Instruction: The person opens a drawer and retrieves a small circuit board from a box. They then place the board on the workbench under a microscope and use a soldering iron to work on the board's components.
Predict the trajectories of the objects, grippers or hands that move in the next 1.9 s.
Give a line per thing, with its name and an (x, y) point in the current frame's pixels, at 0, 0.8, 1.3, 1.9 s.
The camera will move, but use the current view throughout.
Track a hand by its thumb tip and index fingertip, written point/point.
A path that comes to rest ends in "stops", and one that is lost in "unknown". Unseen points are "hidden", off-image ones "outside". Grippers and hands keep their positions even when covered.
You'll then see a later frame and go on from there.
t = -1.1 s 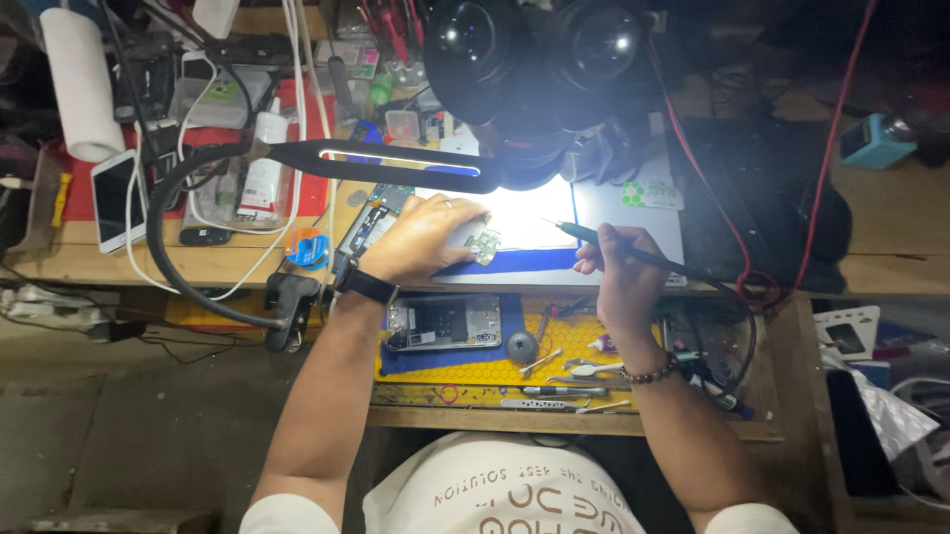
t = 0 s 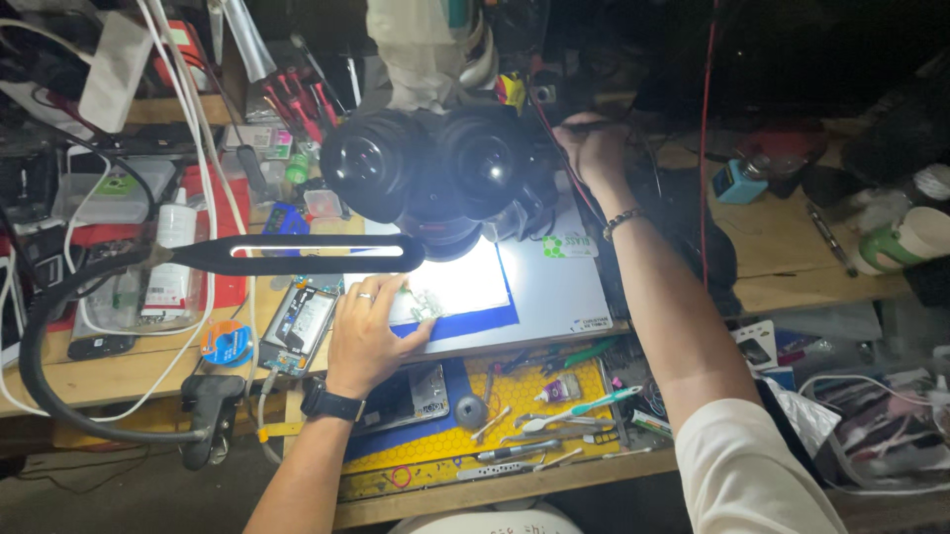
green and black soldering iron: (591, 129) (601, 105) (646, 237) (523, 299)
right hand: (560, 130)/(566, 127) (574, 107)/(575, 103) (640, 229)/(636, 220) (506, 291)/(501, 284)

